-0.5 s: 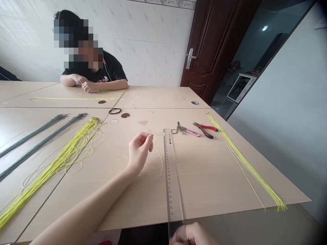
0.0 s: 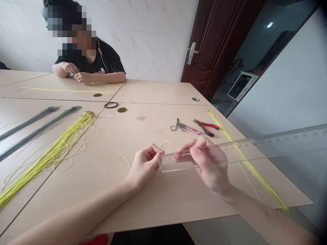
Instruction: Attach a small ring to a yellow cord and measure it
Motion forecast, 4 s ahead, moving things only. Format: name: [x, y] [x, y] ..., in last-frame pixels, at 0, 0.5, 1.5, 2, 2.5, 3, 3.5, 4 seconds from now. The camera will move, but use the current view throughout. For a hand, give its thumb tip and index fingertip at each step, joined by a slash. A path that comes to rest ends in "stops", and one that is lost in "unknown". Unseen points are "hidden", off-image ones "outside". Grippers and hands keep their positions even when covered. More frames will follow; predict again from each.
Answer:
clear plastic ruler: [245, 150] [205, 140] [192, 147] stops
left hand: [164, 151]/[160, 158] [167, 154]/[161, 162] [167, 161]/[167, 164] [165, 158]/[169, 162] stops
right hand: [191, 151]/[193, 157] [184, 151]/[184, 151] [185, 154]/[188, 151] stops

